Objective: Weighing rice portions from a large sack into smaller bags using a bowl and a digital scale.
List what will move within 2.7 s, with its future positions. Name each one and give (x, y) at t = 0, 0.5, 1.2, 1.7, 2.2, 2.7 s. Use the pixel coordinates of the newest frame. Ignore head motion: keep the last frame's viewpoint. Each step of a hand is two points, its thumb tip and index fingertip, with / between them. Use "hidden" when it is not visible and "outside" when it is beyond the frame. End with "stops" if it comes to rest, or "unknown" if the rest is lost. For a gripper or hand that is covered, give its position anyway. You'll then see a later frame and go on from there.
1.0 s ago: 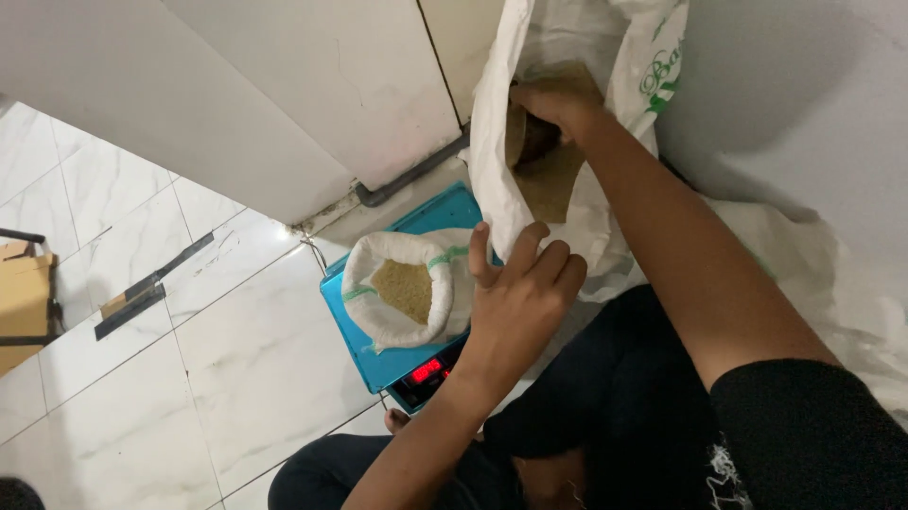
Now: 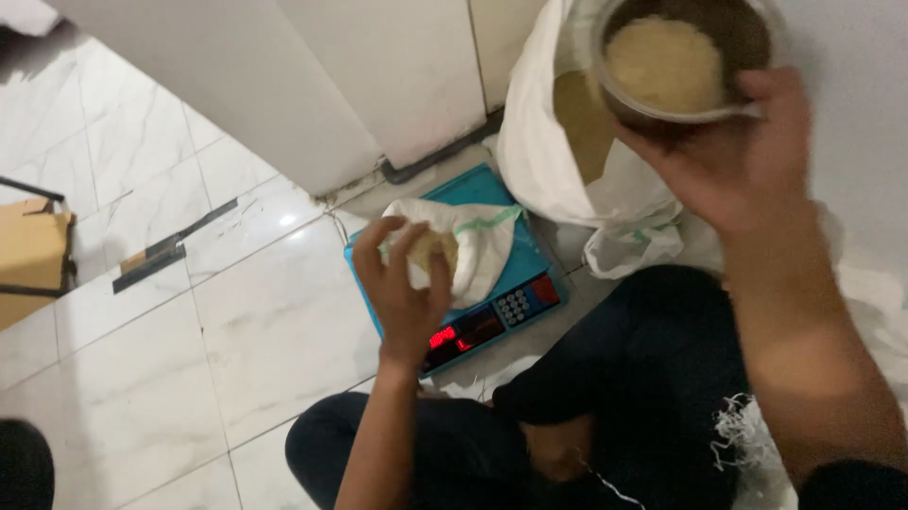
steel bowl: (687, 60) (558, 336) (448, 194) (444, 195) (439, 191) (433, 189)
left hand: (438, 253)/(425, 226) (369, 283)/(367, 275) (373, 281)/(382, 274) (374, 280)/(384, 277) (373, 279)/(383, 276) (391, 285)/(396, 285)
right hand: (742, 86)/(694, 35) (596, 363)/(578, 320) (467, 234)/(480, 165) (463, 238)/(477, 164) (458, 235)/(469, 160) (450, 236)/(465, 157)

